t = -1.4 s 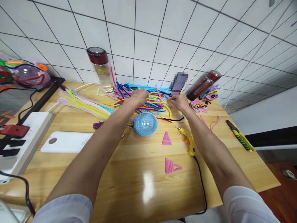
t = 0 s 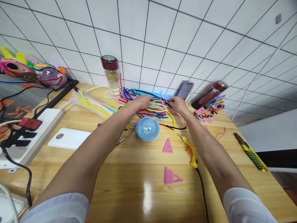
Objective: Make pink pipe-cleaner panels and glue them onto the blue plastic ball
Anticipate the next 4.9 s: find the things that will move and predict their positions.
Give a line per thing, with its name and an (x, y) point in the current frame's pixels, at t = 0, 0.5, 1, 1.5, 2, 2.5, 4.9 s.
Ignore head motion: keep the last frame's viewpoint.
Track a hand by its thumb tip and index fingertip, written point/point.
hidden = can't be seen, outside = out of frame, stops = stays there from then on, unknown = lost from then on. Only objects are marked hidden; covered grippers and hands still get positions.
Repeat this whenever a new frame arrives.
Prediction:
black pipe cleaner: (152, 94) (151, 95) (154, 92) hidden hidden hidden (165, 95)
left hand: (150, 104)/(152, 100) (149, 106)/(150, 108) (151, 105)/(153, 102) (148, 106)/(150, 106) (152, 109)/(151, 107) (149, 105)/(150, 102) (149, 106)/(151, 103)
right hand: (169, 102)/(166, 102) (163, 101)/(161, 104) (170, 99)/(168, 101) (168, 106)/(166, 106) (165, 103)/(165, 103) (167, 105)/(164, 104) (178, 102)/(178, 100)

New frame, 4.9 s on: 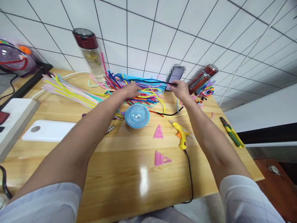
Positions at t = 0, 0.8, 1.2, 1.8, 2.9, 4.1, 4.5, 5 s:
long pink pipe cleaner: hidden hidden hidden hidden (210, 106) (242, 190) (196, 133) (217, 156)
black pipe cleaner: (155, 82) (141, 81) stops
left hand: (140, 93)/(141, 90) (138, 94)/(146, 94) stops
right hand: (169, 88)/(169, 86) (158, 89)/(158, 90) (155, 93)/(155, 91) (157, 92)/(155, 92) (221, 125)/(222, 127) (192, 161)/(186, 160) (190, 129)/(187, 130) (189, 128)/(187, 129)

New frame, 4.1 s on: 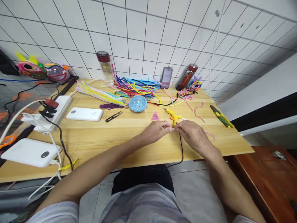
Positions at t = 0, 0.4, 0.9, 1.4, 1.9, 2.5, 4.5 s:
yellow hot glue gun: (174, 116) (174, 116) (174, 116) (174, 116) (174, 116) (174, 116) (176, 109)
partly filled pink pipe-cleaner triangle: (158, 133) (158, 133) (158, 133) (159, 136) (156, 136) (156, 113) (154, 114)
long pink pipe cleaner: (208, 134) (182, 109) (196, 120) (194, 121) (196, 121) (169, 109) (170, 142)
left hand: (169, 128)/(169, 131) (157, 116)/(151, 114) (157, 115)/(155, 115) (158, 140)/(156, 133) (154, 139)/(152, 135) (160, 115)/(155, 114) (154, 114)/(154, 114)
right hand: (178, 126)/(175, 128) (178, 109)/(177, 110) (176, 107)/(176, 109) (175, 108)/(174, 110) (175, 109)/(174, 110) (171, 112)/(171, 114) (176, 113)/(180, 115)

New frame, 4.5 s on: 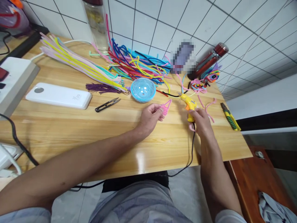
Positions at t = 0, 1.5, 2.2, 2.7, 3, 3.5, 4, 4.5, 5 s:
yellow hot glue gun: (189, 105) (182, 107) (181, 107) (181, 107) (184, 106) (185, 102) (175, 100) stops
long pink pipe cleaner: (192, 128) (192, 128) (192, 128) (192, 128) (192, 128) (192, 128) (192, 128) (184, 147) (174, 111)
right hand: (189, 110)/(192, 113) (178, 116)/(177, 116) (178, 116)/(176, 116) (178, 116)/(177, 116) (179, 116)/(178, 116) (182, 108)/(181, 113) (183, 111)/(187, 119) (176, 154)/(176, 153) (176, 110)/(175, 113)

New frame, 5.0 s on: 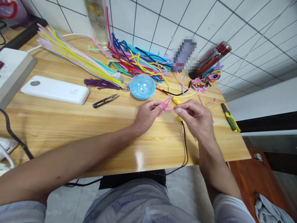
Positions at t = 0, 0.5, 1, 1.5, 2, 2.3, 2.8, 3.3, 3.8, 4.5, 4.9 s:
long pink pipe cleaner: (174, 109) (181, 112) (180, 111) (180, 111) (180, 111) (180, 112) (181, 112) (181, 112) (181, 112) (198, 130) (198, 130)
left hand: (164, 106)/(164, 106) (163, 106)/(165, 105) (165, 107)/(166, 106) (165, 107)/(166, 106) (166, 107)/(167, 106) (168, 106)/(167, 106) (168, 106)/(167, 106) (166, 105)/(166, 108) (166, 106)/(167, 107) stops
right hand: (175, 108)/(175, 111) (168, 105)/(171, 109) (168, 106)/(170, 109) (168, 105)/(171, 109) (167, 105)/(171, 109) (168, 105)/(171, 109) stops

